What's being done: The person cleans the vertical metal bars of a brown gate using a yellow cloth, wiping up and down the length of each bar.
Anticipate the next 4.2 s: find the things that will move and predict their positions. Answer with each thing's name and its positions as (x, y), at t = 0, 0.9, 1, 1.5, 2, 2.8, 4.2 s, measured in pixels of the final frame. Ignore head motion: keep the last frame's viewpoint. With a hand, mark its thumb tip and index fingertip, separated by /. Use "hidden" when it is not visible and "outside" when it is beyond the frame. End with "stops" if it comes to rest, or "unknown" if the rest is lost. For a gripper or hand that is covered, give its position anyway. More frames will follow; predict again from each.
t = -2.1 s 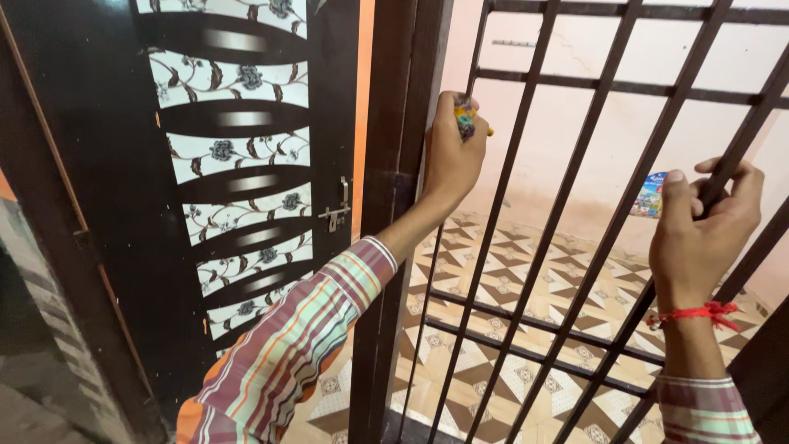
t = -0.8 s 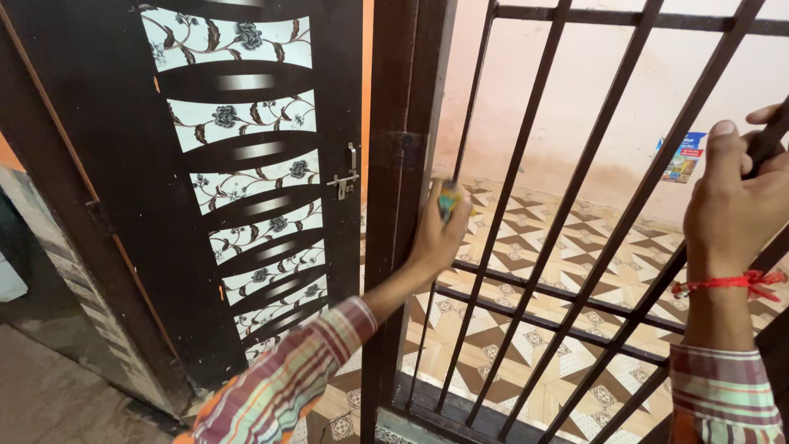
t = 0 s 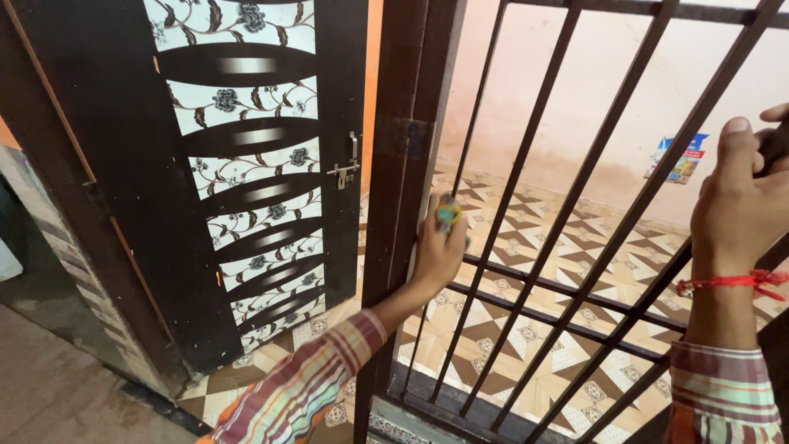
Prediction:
yellow patterned cloth: (446, 216) (424, 246) (426, 241) (467, 222) (509, 205) (506, 238) (526, 179)
left hand: (464, 217)/(454, 202) (443, 241)/(440, 240) (439, 242)/(436, 231) (490, 213)/(484, 177) (487, 221)/(462, 185) (473, 202)/(484, 200) (468, 204)/(479, 208)
right hand: (739, 125)/(758, 120) (708, 126)/(728, 118) (713, 122)/(730, 120) (666, 171)/(767, 146) (537, 210)/(542, 192) (501, 246)/(503, 225) (518, 171)/(516, 164)

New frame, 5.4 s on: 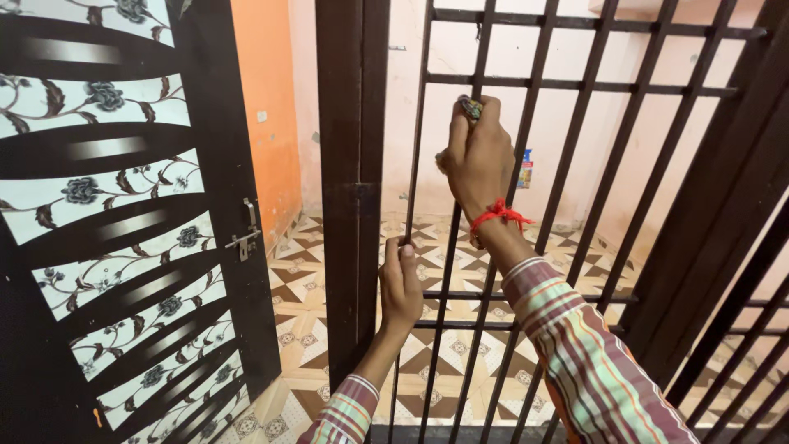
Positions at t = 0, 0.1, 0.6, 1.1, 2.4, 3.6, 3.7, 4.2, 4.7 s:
yellow patterned cloth: (470, 111) (470, 129) (470, 134) (469, 134) (466, 111) (459, 130) (460, 103) (459, 114) (456, 125)
right hand: (462, 113)/(466, 115) (459, 131)/(461, 134) (486, 117)/(463, 133) (456, 149)/(480, 111) (455, 114)/(475, 104) (459, 121)/(459, 129) (464, 92)/(463, 106) (466, 102)/(464, 119) (458, 118)/(457, 126)

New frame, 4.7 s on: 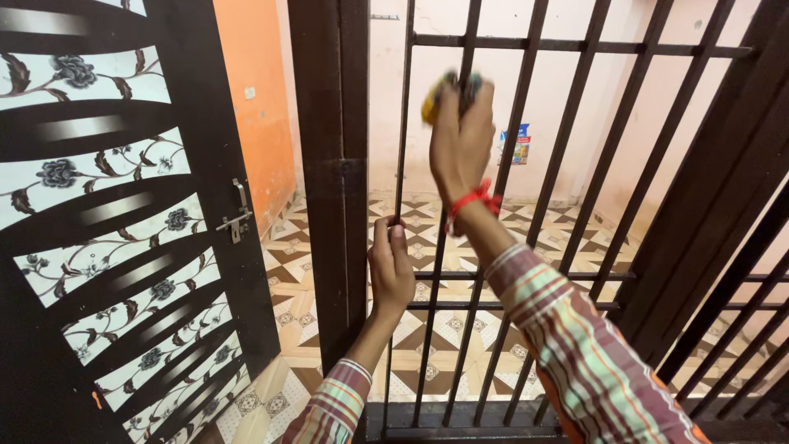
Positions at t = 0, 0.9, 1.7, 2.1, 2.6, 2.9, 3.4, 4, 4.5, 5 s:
yellow patterned cloth: (449, 94) (463, 120) (476, 74) (478, 79) (469, 98) (462, 99) (459, 96) (480, 80) (475, 60) (472, 78)
right hand: (450, 85)/(450, 95) (471, 104)/(446, 134) (478, 65)/(455, 104) (487, 65)/(458, 105) (474, 75)/(458, 107) (464, 84)/(450, 102) (460, 85)/(468, 91) (479, 81)/(463, 65) (462, 48)/(457, 70) (462, 73)/(467, 81)

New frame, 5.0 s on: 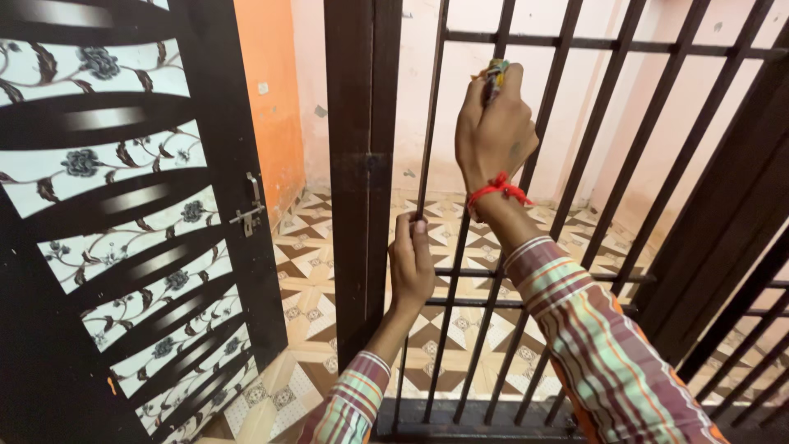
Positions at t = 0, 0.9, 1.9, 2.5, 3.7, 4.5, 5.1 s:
yellow patterned cloth: (494, 78) (498, 78) (485, 107) (497, 74) (488, 83) (491, 83) (496, 70)
right hand: (486, 72)/(489, 81) (509, 54)/(483, 91) (479, 105)/(485, 98) (514, 55)/(482, 95) (477, 76)/(478, 85) (503, 67)/(477, 86) (510, 65)/(481, 71)

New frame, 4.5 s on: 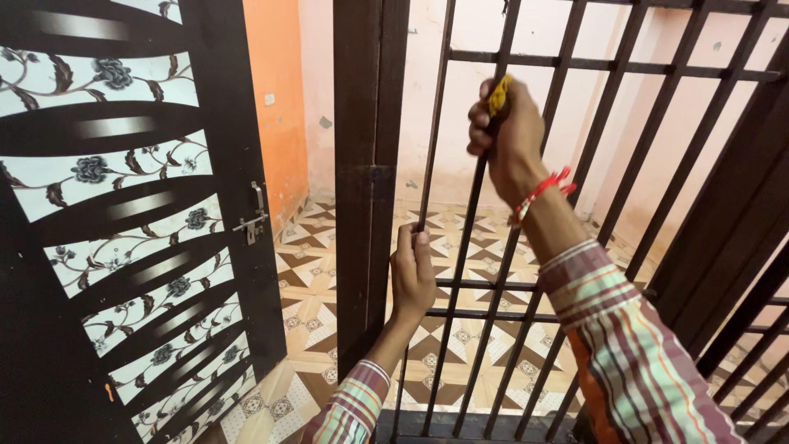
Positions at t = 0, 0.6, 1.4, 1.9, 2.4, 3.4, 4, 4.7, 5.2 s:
yellow patterned cloth: (498, 97) (503, 85) (496, 82) (499, 89) (494, 105) (491, 119) (496, 87) (475, 189) (462, 225)
right hand: (510, 82)/(484, 100) (516, 80)/(488, 85) (504, 81)/(493, 92) (488, 88)/(480, 95) (505, 104)/(484, 119) (485, 118)/(471, 129) (489, 80)/(483, 94) (477, 177)/(459, 191) (459, 215)/(447, 227)

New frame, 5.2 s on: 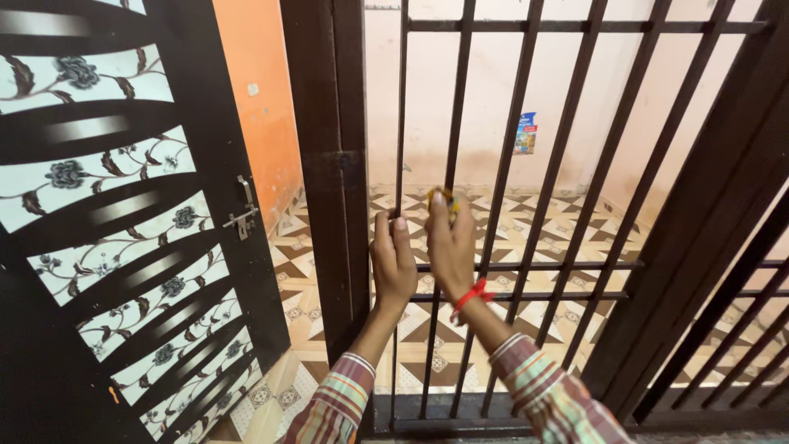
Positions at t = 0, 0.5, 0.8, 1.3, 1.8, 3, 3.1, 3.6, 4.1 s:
yellow patterned cloth: (443, 203) (453, 145) (444, 207) (439, 217) (446, 194) (438, 185) (433, 208) (437, 219) (435, 229)
right hand: (438, 193)/(429, 207) (462, 142)/(447, 149) (443, 197)/(432, 206) (431, 210)/(438, 214) (445, 188)/(435, 195) (431, 190)/(430, 190) (428, 205)/(428, 202) (427, 213)/(435, 213) (425, 224)/(437, 220)

